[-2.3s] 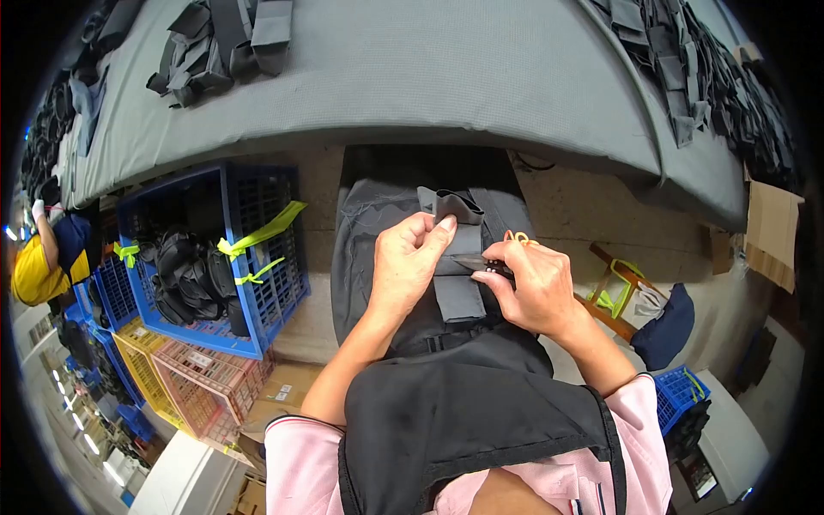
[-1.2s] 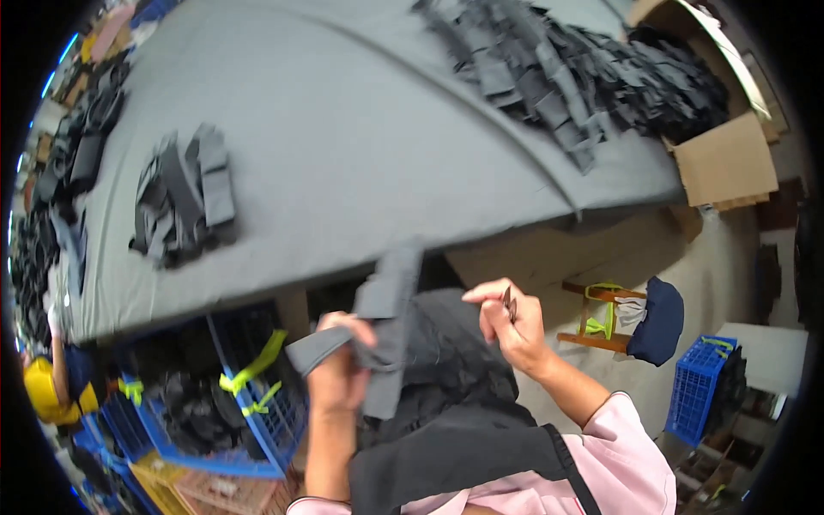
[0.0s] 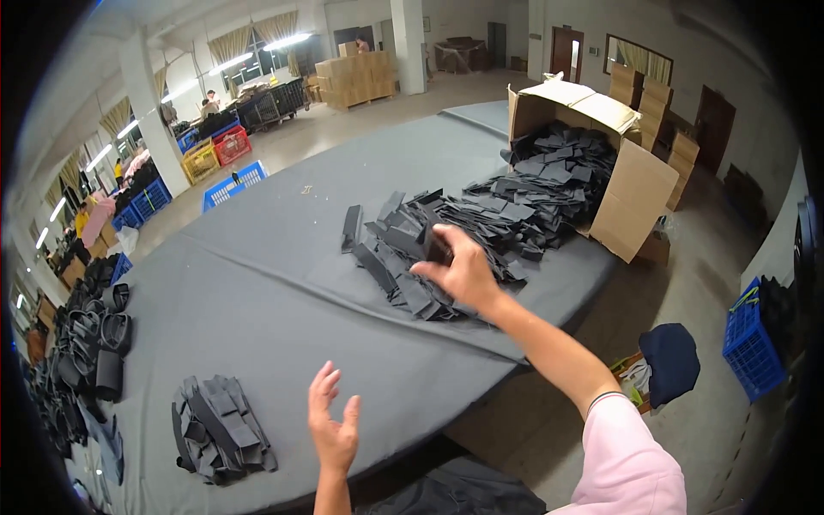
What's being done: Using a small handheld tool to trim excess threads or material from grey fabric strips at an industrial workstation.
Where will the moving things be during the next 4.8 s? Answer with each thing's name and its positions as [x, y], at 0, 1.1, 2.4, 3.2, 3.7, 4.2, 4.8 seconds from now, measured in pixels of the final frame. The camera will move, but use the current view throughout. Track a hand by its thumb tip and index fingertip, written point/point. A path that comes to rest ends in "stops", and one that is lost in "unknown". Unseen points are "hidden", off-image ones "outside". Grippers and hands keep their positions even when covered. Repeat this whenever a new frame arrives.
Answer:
thread snips with orange cord: [442, 247] [411, 398] [409, 430] [402, 436] [403, 449] [405, 445] [384, 451]
grey fabric strip: [418, 241] [381, 435] [380, 432] [377, 435] [382, 446] [389, 457] [364, 469]
left hand: [355, 400]/[336, 375] [375, 457]/[387, 435] [390, 457]/[354, 425] [408, 462]/[384, 445] [406, 465]/[378, 452] [386, 470]/[377, 458] [349, 478]/[352, 477]
right hand: [414, 270]/[435, 232] [392, 398]/[385, 404] [398, 443]/[393, 425] [386, 452]/[388, 434] [402, 461]/[394, 440] [408, 449]/[393, 438] [392, 464]/[379, 459]

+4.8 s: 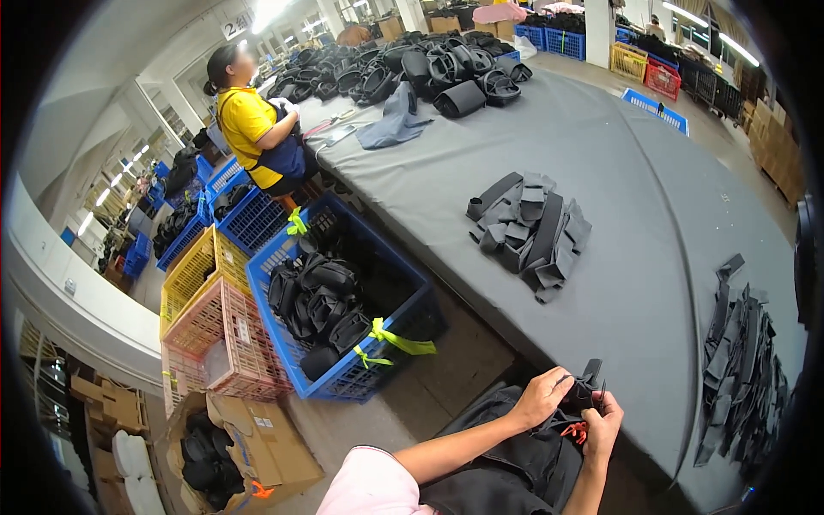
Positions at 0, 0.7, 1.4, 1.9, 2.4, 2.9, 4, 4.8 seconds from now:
thread snips with orange cord: [601, 402] [585, 409] [576, 406] [568, 408] [574, 413] [555, 420] [559, 425] [556, 414]
grey fabric strip: [579, 390] [559, 413] [543, 410] [543, 413] [537, 419] [521, 427] [527, 428] [544, 407]
left hand: [571, 381]/[567, 382] [567, 387]/[556, 401] [552, 372]/[545, 398] [555, 375]/[546, 398] [559, 379]/[545, 407] [558, 393]/[541, 419] [557, 395]/[540, 421] [555, 374]/[539, 391]
right hand: [589, 413]/[591, 399] [572, 404]/[578, 405] [568, 412]/[580, 392] [567, 420]/[576, 402] [571, 422]/[577, 406] [565, 424]/[565, 415] [561, 435]/[560, 420] [543, 415]/[551, 409]

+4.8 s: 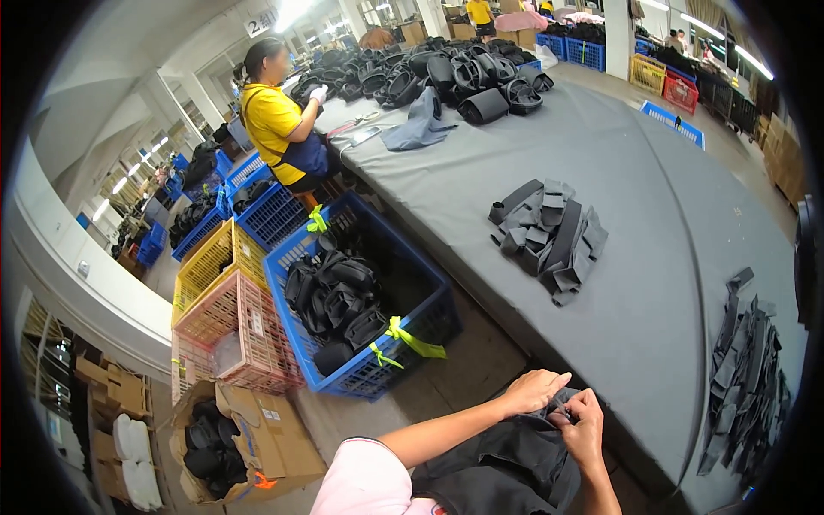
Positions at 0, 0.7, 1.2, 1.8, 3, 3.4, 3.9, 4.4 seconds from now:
thread snips with orange cord: [568, 413] [585, 424] [568, 450] [580, 442] [582, 434] [581, 436] [584, 437] [602, 437]
grey fabric strip: [556, 407] [568, 401] [563, 411] [561, 416] [550, 428] [548, 429] [551, 431] [556, 433]
left hand: [568, 375]/[551, 391] [574, 377]/[561, 382] [574, 385]/[565, 393] [576, 387]/[567, 397] [575, 399]/[562, 414] [573, 402]/[559, 416] [575, 404]/[558, 418] [584, 403]/[568, 421]
right hand: [556, 414]/[563, 409] [569, 418]/[564, 424] [551, 443]/[555, 437] [567, 434]/[571, 433] [571, 426]/[575, 424] [570, 427]/[571, 426] [574, 429]/[574, 429] [597, 422]/[596, 416]

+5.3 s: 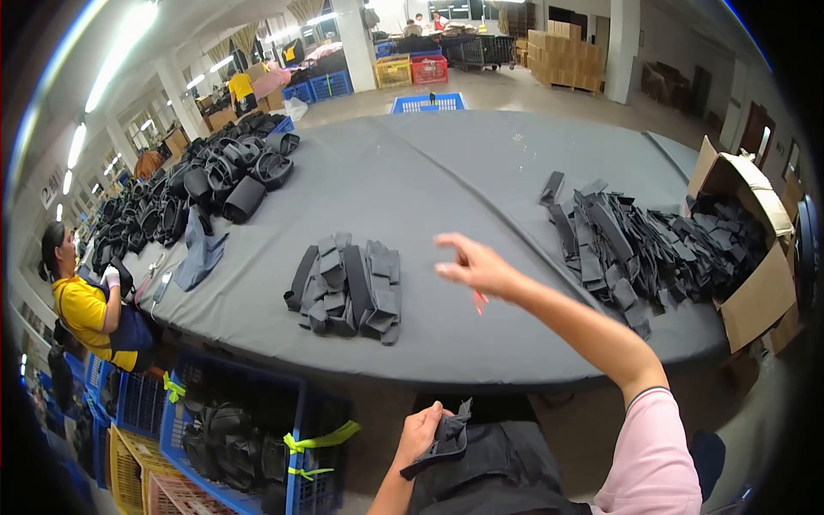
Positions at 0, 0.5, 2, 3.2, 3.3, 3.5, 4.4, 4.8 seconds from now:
thread snips with orange cord: [469, 268] [507, 398] [484, 438] [488, 464] [488, 465] [493, 466] [497, 457] [497, 466]
grey fabric strip: [448, 435] [471, 434] [466, 451] [479, 475] [478, 477] [480, 477] [468, 446] [465, 445]
left hand: [439, 403]/[453, 417] [464, 403]/[476, 419] [473, 410]/[477, 435] [478, 428]/[483, 450] [478, 429]/[485, 451] [482, 434]/[487, 453] [458, 447]/[452, 439] [456, 447]/[450, 424]
right hand: [440, 271]/[441, 246] [502, 407]/[499, 392] [504, 440]/[488, 429] [486, 461]/[468, 459] [488, 462]/[470, 460] [492, 462]/[476, 465] [483, 466]/[486, 465] [479, 469]/[488, 466]

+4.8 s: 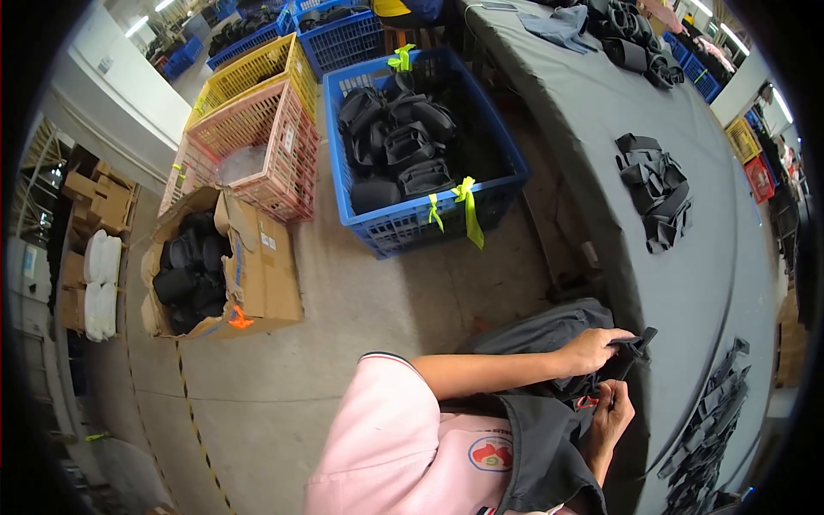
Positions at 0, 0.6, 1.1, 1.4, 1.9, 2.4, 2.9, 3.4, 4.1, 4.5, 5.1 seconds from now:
thread snips with orange cord: [612, 397] [629, 379] [631, 384] [642, 379] [639, 399] [616, 384] stops
grey fabric strip: [622, 358] [633, 346] [632, 351] [635, 351] [616, 348] [609, 344] stops
left hand: [615, 352]/[631, 335] [622, 354]/[635, 329] [617, 359]/[638, 332] [614, 373]/[620, 353] [604, 374]/[615, 354] [601, 369]/[608, 350] stops
right hand: [604, 383]/[604, 390] [627, 370]/[627, 367] [627, 385]/[633, 371] [638, 375]/[645, 359] [631, 384]/[639, 374] [611, 391]/[626, 380] stops

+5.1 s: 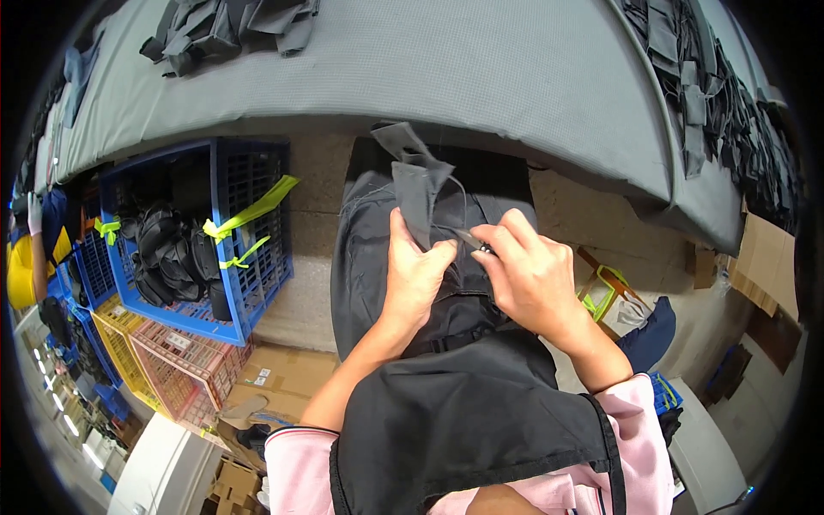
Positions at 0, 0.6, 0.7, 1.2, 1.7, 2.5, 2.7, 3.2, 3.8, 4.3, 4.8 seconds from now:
thread snips with orange cord: [479, 245] [463, 259] [458, 274] [470, 286] [456, 298] [452, 292] [453, 296] [462, 256] [476, 243] [483, 219] [443, 292]
grey fabric strip: [422, 197] [399, 204] [390, 202] [392, 203] [392, 205] [393, 208] [394, 207] [405, 211] [424, 202] [422, 175] [415, 175]
left hand: [445, 241]/[428, 200] [394, 207]/[427, 191] [375, 200]/[418, 185] [359, 193]/[402, 170] unknown
right hand: [486, 256]/[486, 233] [434, 271]/[438, 239] [437, 287]/[437, 255] [469, 297]/[475, 271] [461, 305]/[462, 287] [458, 302]/[463, 282] [459, 306]/[463, 288] [463, 266]/[466, 242] [475, 245]/[480, 235] [467, 222]/[477, 219] [440, 294]/[445, 276]

